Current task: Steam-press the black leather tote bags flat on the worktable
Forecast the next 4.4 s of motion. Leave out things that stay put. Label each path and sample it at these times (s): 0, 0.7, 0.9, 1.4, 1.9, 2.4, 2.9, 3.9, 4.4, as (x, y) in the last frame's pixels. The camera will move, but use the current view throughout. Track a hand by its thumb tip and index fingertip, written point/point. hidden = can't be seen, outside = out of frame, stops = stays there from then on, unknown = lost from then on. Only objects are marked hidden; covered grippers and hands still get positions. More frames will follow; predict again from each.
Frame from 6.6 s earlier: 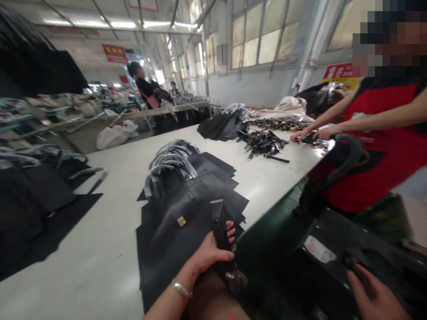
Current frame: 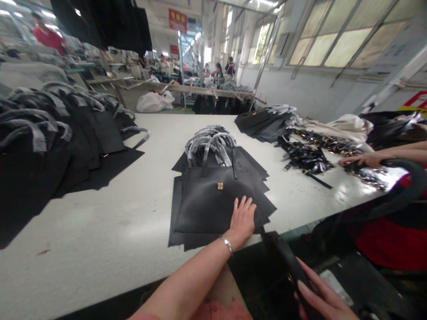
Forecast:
black handheld tool with hose: hidden (284, 249) (297, 236) (286, 228) (272, 223) (264, 212) (278, 207) (263, 191) (259, 204)
black leather tote bag with gold clasp: (217, 199) (217, 199) (217, 199) (218, 201) (222, 227) (221, 225) stops

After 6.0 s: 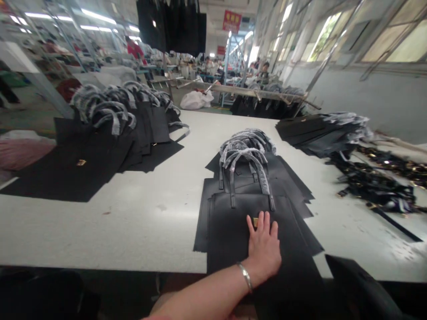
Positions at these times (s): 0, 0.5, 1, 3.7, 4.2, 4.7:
black handheld tool with hose: hidden (260, 241) (253, 221) hidden (241, 231) (243, 234)
black leather tote bag with gold clasp: (259, 249) (259, 258) (256, 253) (264, 246) (262, 243) (264, 247)
left hand: (282, 242)/(278, 224) (253, 263)/(250, 240) (252, 261)/(250, 239) (237, 269)/(242, 258) (237, 269)/(242, 259) (243, 269)/(244, 260)

